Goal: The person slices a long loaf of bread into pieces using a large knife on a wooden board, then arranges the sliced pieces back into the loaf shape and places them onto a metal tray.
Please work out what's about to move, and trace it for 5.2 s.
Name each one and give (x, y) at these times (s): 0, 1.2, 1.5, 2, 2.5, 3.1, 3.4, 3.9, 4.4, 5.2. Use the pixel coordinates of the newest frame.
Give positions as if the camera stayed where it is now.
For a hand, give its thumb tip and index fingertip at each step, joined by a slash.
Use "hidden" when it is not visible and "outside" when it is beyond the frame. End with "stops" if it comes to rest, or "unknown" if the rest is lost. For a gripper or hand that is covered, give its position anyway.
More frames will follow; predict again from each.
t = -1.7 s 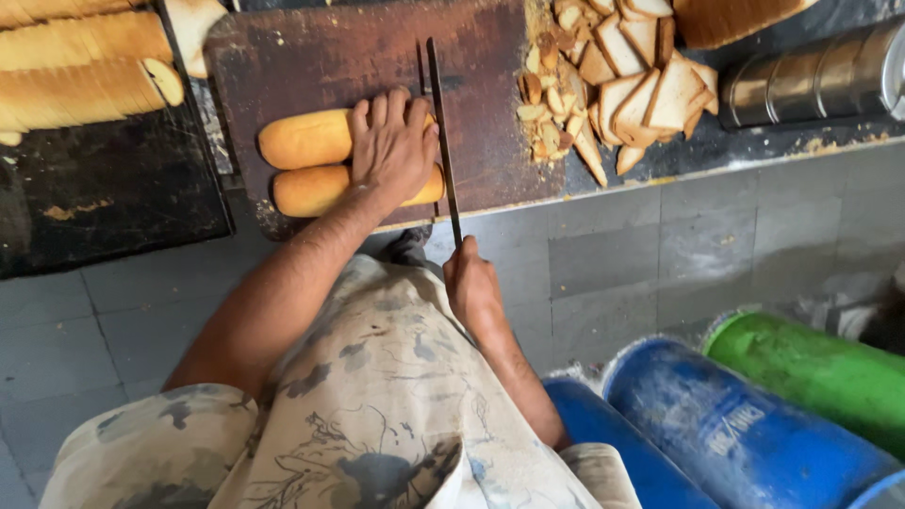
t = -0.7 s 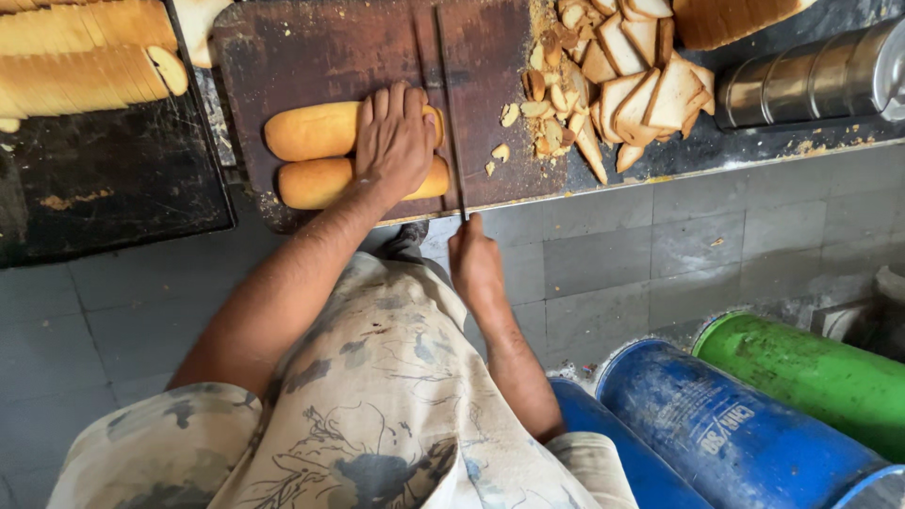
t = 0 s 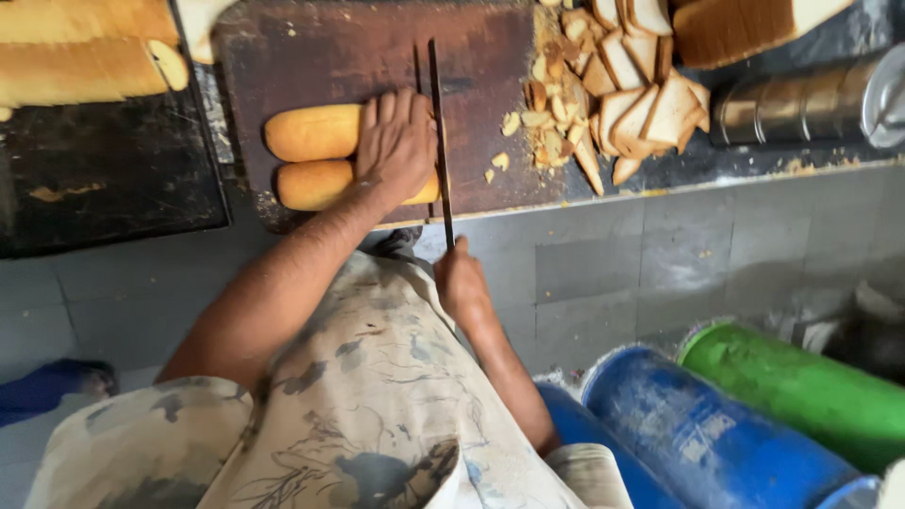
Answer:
long bread knife: (441, 148) (443, 135) (444, 156) (446, 182) (445, 201) (447, 133) (447, 134) (438, 122) (441, 120) (441, 130)
long golden bread loaf: (352, 130) (366, 135) (364, 135) (368, 136) (368, 137) (379, 136) (379, 135) stops
long golden bread loaf: (361, 184) (373, 187) (373, 187) (375, 188) (377, 190) (387, 186) (388, 187) (385, 185) (387, 185) (393, 184)
right hand: (444, 261)/(459, 246) (448, 244)/(459, 242) (444, 272)/(459, 258) (450, 290)/(462, 285) (437, 271)/(449, 264) (445, 252)/(459, 248) (442, 247)/(455, 243) (435, 241)/(448, 237) (441, 231)/(452, 224) (442, 250)/(454, 241)

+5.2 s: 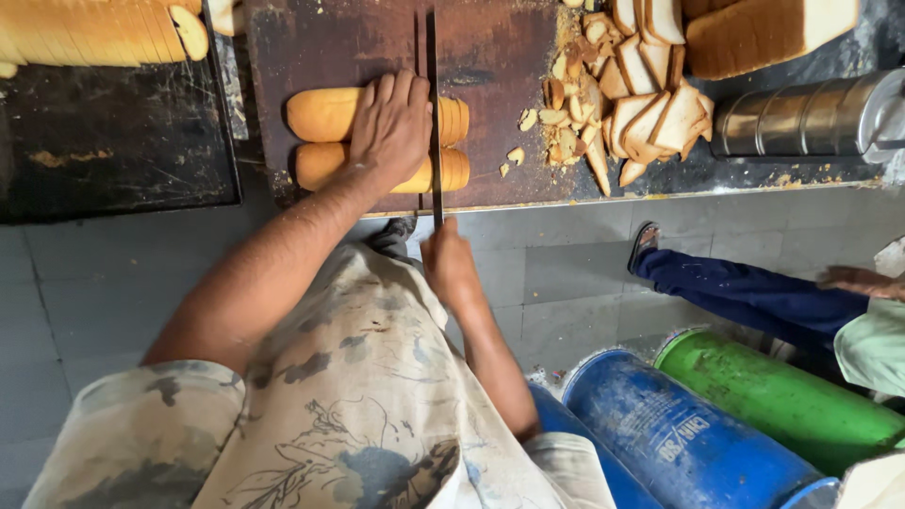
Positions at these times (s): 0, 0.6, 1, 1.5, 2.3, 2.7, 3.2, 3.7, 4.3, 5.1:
long bread knife: (434, 119) (434, 165) (441, 111) (438, 110) (433, 155) (440, 109) (436, 98) (434, 103) (448, 110) (441, 164)
long golden bread loaf: (378, 116) (378, 115) (389, 116) (388, 114) (389, 112) (397, 114) (396, 115) (399, 113) (406, 114) (408, 111)
long golden bread loaf: (382, 168) (384, 168) (394, 167) (391, 165) (393, 164) (401, 163) (401, 166) (402, 164) (410, 165) (413, 163)
right hand: (428, 239)/(440, 232) (428, 272)/(439, 262) (436, 220)/(448, 216) (429, 226)/(441, 222) (424, 264)/(437, 255) (434, 221)/(444, 217) (427, 220)/(440, 211) (427, 223)/(436, 212) (442, 223)/(454, 218) (438, 269)/(451, 264)

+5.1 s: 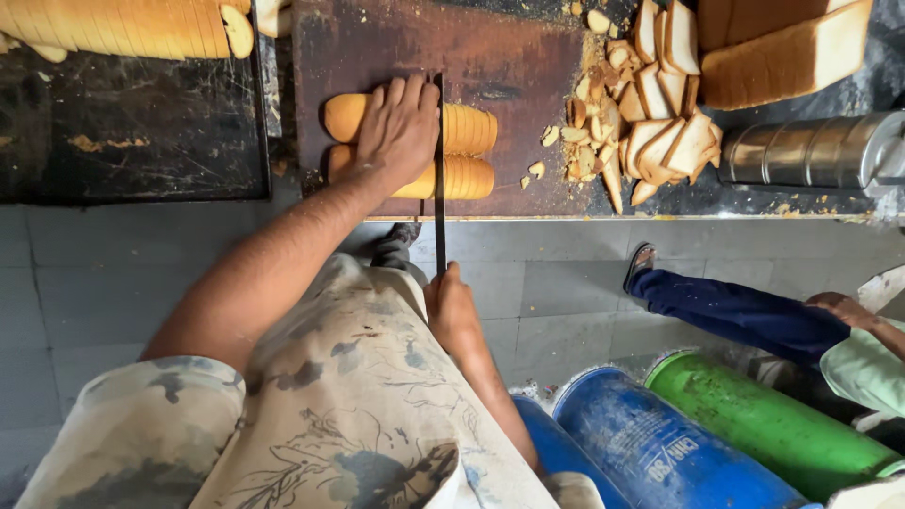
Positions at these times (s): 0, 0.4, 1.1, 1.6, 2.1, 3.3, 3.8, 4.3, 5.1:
long bread knife: (440, 175) (435, 179) (446, 146) (443, 172) (438, 189) (443, 176) (436, 184) (446, 127) (437, 157)
long golden bread loaf: (410, 123) (409, 125) (422, 125) (420, 123) (422, 128) (430, 128) stops
long golden bread loaf: (412, 174) (411, 175) (421, 177) (421, 173) (422, 178) (431, 178) stops
right hand: (430, 279)/(443, 274) (429, 283)/(439, 274) (431, 260)/(444, 257) (430, 277)/(442, 269) (425, 293)/(437, 285) (430, 282)/(444, 273) (426, 291)/(440, 282) (434, 235)/(446, 231) (423, 267)/(437, 260)

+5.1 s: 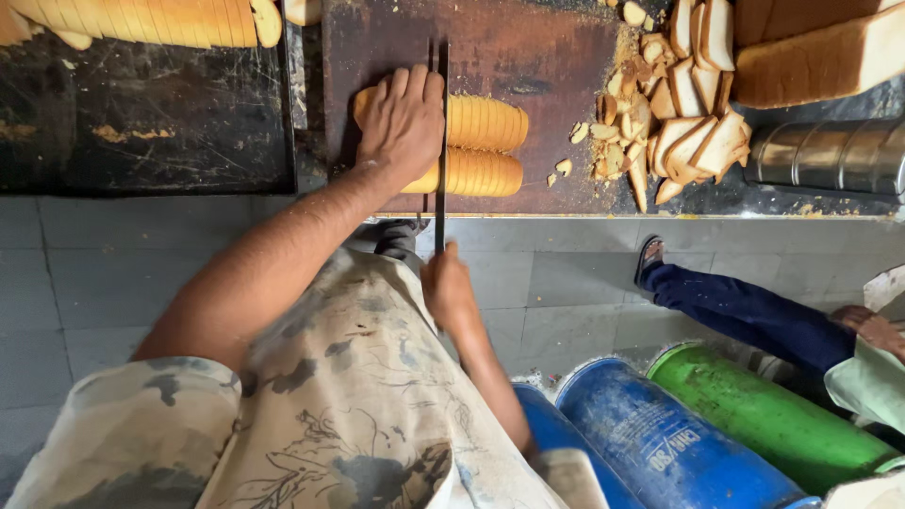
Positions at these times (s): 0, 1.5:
long bread knife: (441, 150) (448, 167)

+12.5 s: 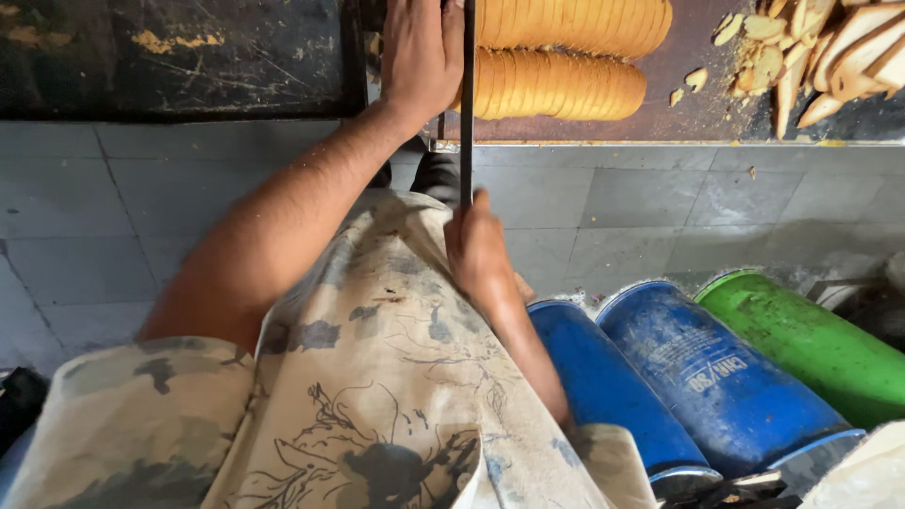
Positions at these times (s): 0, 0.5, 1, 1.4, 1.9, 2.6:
long bread knife: (467, 85) (460, 49) (465, 38) (537, 63) (601, 26) (484, 30)
long golden bread loaf: (544, 20) (552, 13) (552, 11) (551, 10) (506, 8) (506, 8)
long golden bread loaf: (534, 85) (541, 74) (538, 79) (536, 82) (488, 80) (494, 75)
right hand: (454, 205)/(469, 191) (443, 177)/(456, 167) (443, 164)/(460, 152) (493, 197)/(500, 202) (520, 191)/(516, 188) (476, 176)/(484, 178)

